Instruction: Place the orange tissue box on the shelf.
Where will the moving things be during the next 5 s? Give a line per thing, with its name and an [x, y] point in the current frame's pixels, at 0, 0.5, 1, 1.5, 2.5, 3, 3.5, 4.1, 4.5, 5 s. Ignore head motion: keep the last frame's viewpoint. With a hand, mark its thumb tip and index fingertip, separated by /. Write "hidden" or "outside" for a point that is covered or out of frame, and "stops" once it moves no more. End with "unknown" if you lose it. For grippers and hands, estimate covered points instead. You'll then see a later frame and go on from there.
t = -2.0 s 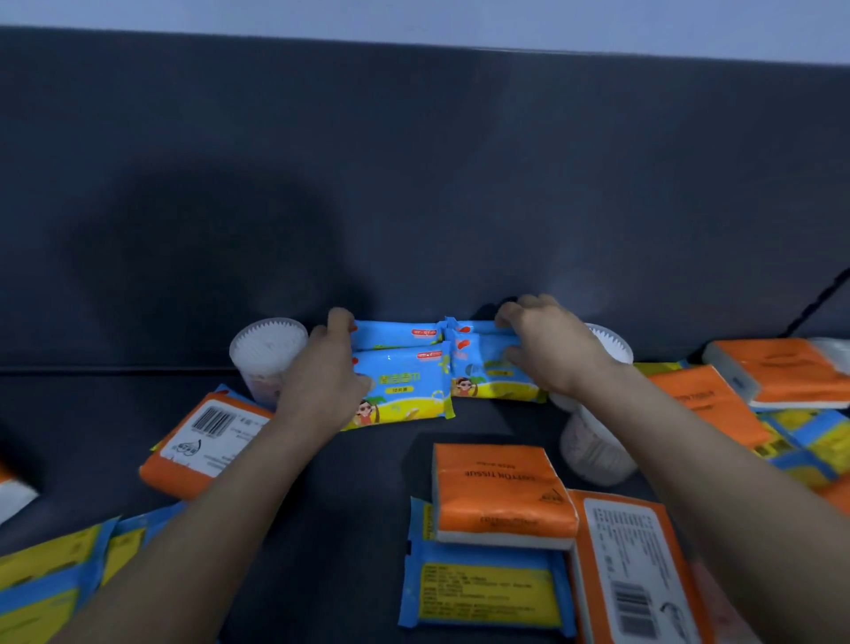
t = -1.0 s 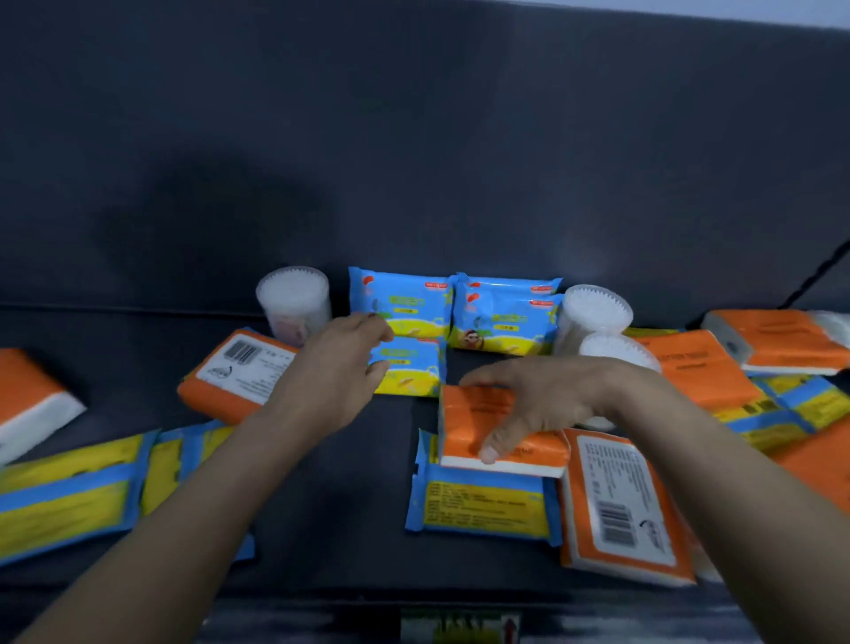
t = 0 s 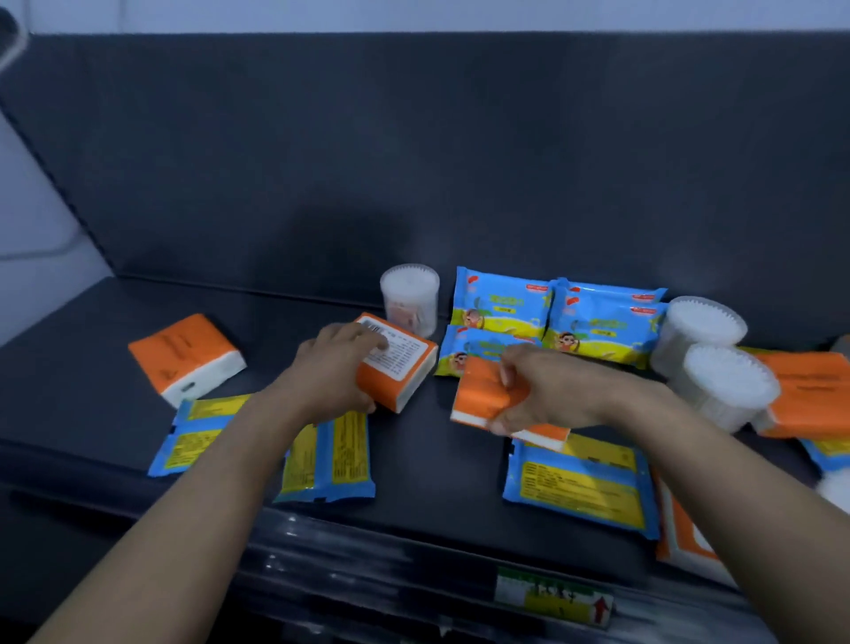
orange tissue pack: [505, 402] [505, 408] [570, 411] outside hidden hidden hidden outside outside outside
orange tissue pack: [389, 360] [402, 349] [453, 343] outside hidden hidden hidden outside outside outside
left hand: [374, 401]/[388, 337] [392, 361]/[397, 327] [452, 347]/[448, 312] outside unknown
right hand: [488, 426]/[506, 387] [475, 393]/[498, 353] [558, 392]/[562, 350] outside unknown

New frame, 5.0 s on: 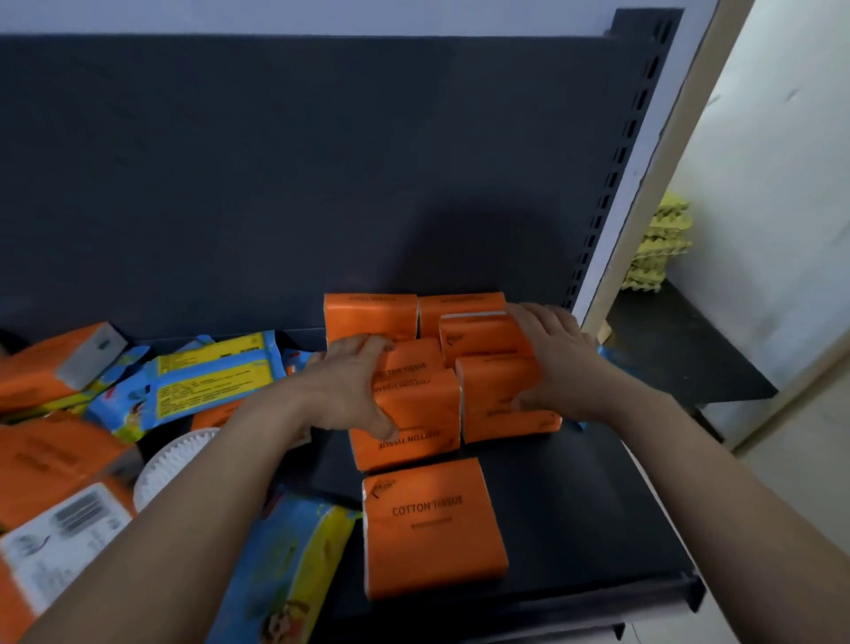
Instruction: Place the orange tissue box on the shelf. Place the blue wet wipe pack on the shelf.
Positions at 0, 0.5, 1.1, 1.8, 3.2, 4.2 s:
orange tissue pack: [507, 394] [505, 398] [474, 377] [483, 391] stops
orange tissue pack: [405, 418] [400, 426] [377, 388] [367, 389] stops
orange tissue pack: [405, 357] [405, 362] [379, 327] [377, 338] hidden hidden
blue wet wipe pack: [559, 394] [559, 394] [559, 394] [559, 394] [320, 319] [237, 284]
blue wet wipe pack: [212, 377] [212, 377] [212, 377] [212, 377] [212, 377] [201, 355]
left hand: [400, 438]/[396, 340] [396, 437]/[398, 345] [365, 399]/[373, 299] [459, 416]/[460, 402] [230, 446]/[226, 428] [175, 355]/[178, 336]
right hand: [507, 404]/[505, 297] [506, 401]/[499, 315] [481, 390]/[480, 294] [562, 351]/[566, 321] [344, 332]/[355, 303] [256, 285]/[261, 257]

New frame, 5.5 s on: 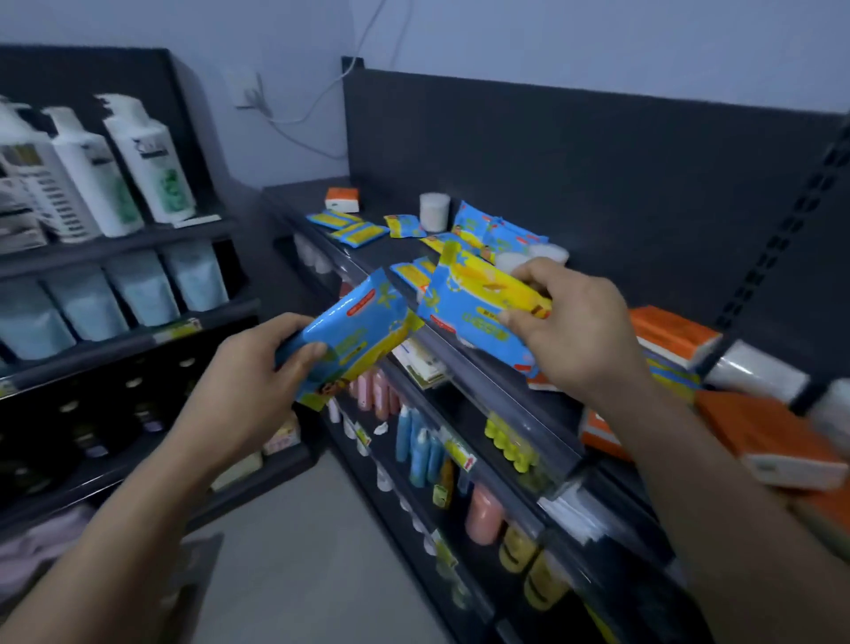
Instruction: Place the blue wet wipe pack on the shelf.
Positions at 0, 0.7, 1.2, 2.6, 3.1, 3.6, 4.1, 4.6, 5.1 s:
blue wet wipe pack: hidden hidden [418, 202] hidden hidden [452, 232] [468, 216] [477, 212] [478, 215]
blue wet wipe pack: [483, 309] [432, 213] [463, 184] [492, 240] [500, 255] stops
blue wet wipe pack: [348, 337] [353, 213] [395, 191] [441, 231] [445, 251] [433, 253] [461, 229] stops
left hand: [323, 339]/[333, 335] [337, 212]/[340, 214] [385, 185]/[391, 184] [438, 216]/[446, 220] [449, 239]/[458, 239] [431, 247]/[454, 239] [454, 225]/[470, 214] [464, 218]/[476, 209] [453, 227]/[470, 214]
right hand: [499, 309]/[505, 279] [443, 210]/[446, 198] [475, 196]/[480, 136] [500, 239]/[516, 220] [509, 244]/[524, 227] [505, 252]/[522, 229] [507, 247]/[521, 229] [512, 243]/[520, 232] [512, 234]/[517, 231]

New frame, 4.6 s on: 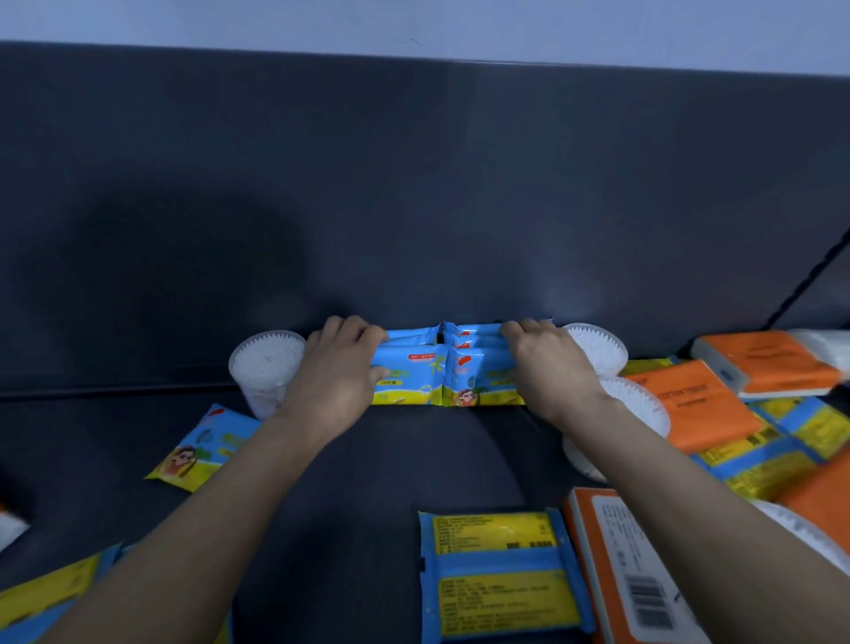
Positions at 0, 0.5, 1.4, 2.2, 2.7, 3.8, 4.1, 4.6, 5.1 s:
blue wet wipe pack: [405, 341] [401, 342] [377, 349] stops
blue wet wipe pack: [396, 374] [394, 378] [370, 375] stops
blue wet wipe pack: [212, 451] [212, 451] [212, 451] [212, 451] [224, 460] [243, 446] [391, 424] [379, 408] [382, 401]
orange tissue pack: [8, 527] [8, 527] [8, 527] [8, 527] outside [22, 430] [216, 375] [241, 389] [251, 441]
left hand: [384, 364]/[384, 331] [359, 387]/[371, 346] [221, 452]/[231, 424] outside outside [29, 461]/outside [211, 420]/[168, 350] [246, 425]/[198, 359] [259, 475]/[207, 410]
right hand: [527, 363]/[508, 335] [530, 354]/[505, 337] [338, 424]/[333, 396] [77, 541]/[84, 484] [189, 461]/[192, 421] [238, 453]/[240, 432] [406, 430]/[400, 407] [393, 402]/[385, 381] [407, 380]/[389, 355]

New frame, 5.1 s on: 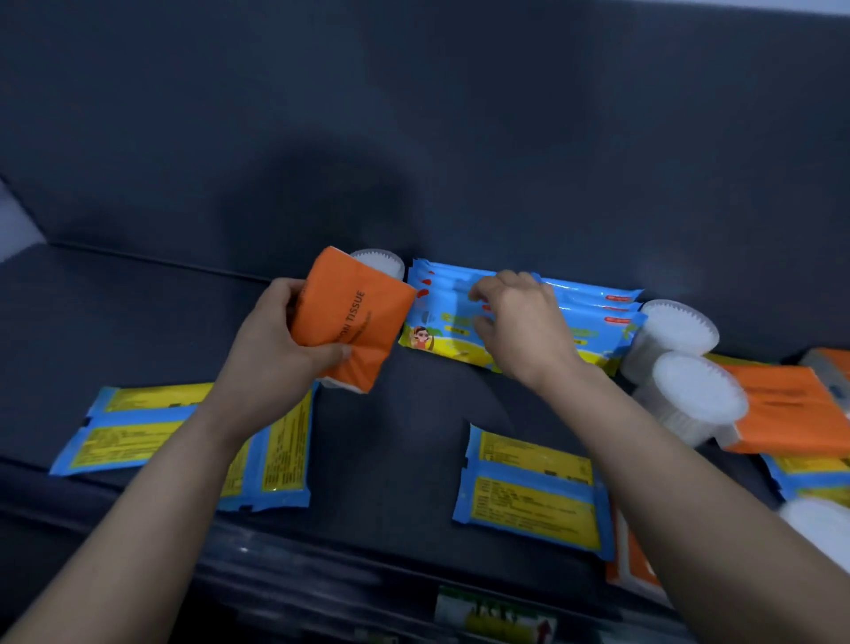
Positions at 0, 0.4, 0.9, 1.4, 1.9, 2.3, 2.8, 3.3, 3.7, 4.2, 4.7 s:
orange tissue pack: [352, 319] [401, 362] [489, 406] [511, 408] outside outside outside outside hidden outside outside
orange tissue pack: [635, 558] [635, 558] [652, 534] [682, 498] outside hidden hidden hidden hidden hidden outside
left hand: [354, 345]/[325, 286] [396, 396]/[379, 332] [477, 445]/[471, 367] [508, 452]/[494, 366] outside unknown
right hand: [486, 309]/[474, 286] [510, 414]/[511, 381] [585, 519]/[660, 478] [670, 521]/[695, 443] outside unknown

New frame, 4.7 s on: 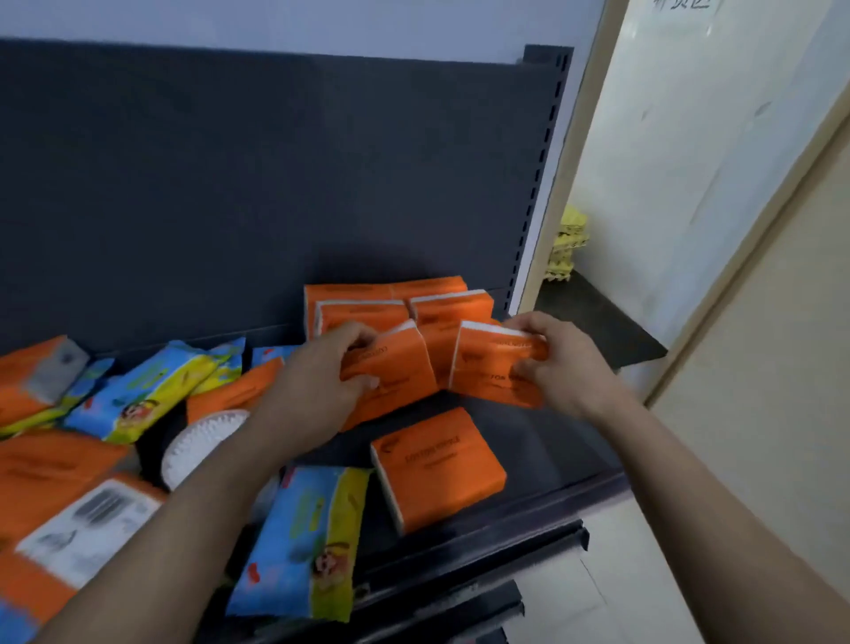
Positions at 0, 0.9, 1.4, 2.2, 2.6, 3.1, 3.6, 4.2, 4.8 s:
orange tissue pack: [385, 373] [384, 391] [389, 379] stops
orange tissue pack: [498, 363] [465, 363] [470, 364] [482, 361] stops
blue wet wipe pack: [303, 540] [303, 540] [303, 540] [303, 540] [303, 540] [303, 540] [336, 481] [330, 493] [311, 498]
blue wet wipe pack: hidden hidden hidden [140, 604] [140, 604] [140, 604] [140, 604] [64, 604] [43, 598]
left hand: [380, 372]/[385, 343] [376, 388]/[372, 343] [382, 382]/[378, 335] [283, 402]/[280, 364] [74, 579]/[46, 541] outside/[16, 624] outside/[55, 628] [84, 633]/[1, 621] outside
right hand: [522, 364]/[500, 330] [478, 340]/[467, 313] [487, 340]/[475, 313] [363, 358]/[353, 333] [225, 468]/[203, 439] [214, 523]/[211, 496] outside/[251, 538] [280, 582]/[291, 470] [291, 536]/[307, 466]

